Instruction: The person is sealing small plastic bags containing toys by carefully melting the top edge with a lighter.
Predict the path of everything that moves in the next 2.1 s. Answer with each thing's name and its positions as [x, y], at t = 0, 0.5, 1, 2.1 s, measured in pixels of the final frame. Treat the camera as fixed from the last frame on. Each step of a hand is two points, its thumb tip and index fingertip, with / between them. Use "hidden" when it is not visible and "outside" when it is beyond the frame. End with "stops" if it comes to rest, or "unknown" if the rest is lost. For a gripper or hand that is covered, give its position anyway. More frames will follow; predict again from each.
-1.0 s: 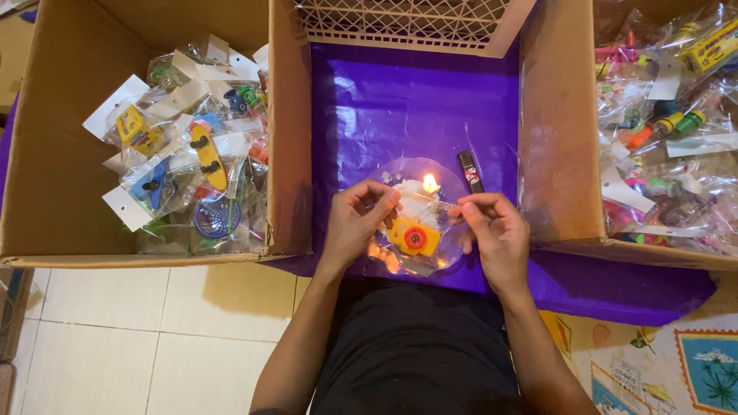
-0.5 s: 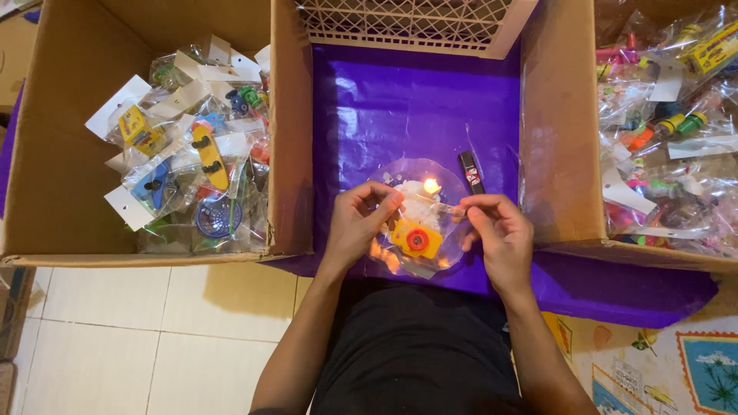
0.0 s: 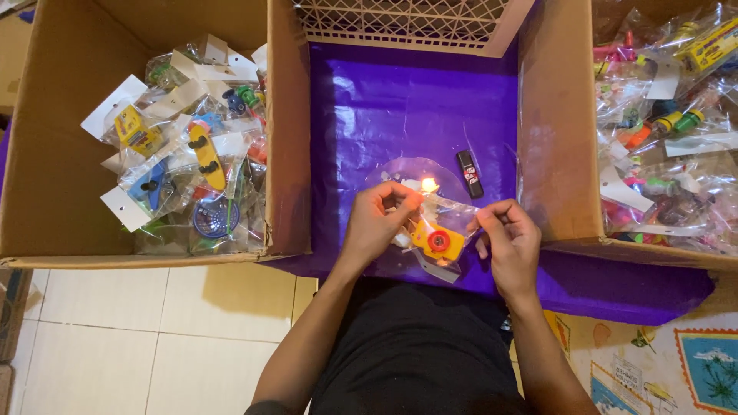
clear plastic bag with yellow toy camera: [438, 237] [439, 234] [424, 226] [414, 234]
left hand: [421, 197]/[419, 199] [423, 193]/[420, 195] [404, 187]/[403, 187] [393, 202]/[394, 189]
right hand: [483, 210]/[479, 218] [485, 208]/[482, 215] [465, 196]/[463, 204] [450, 203]/[452, 205]

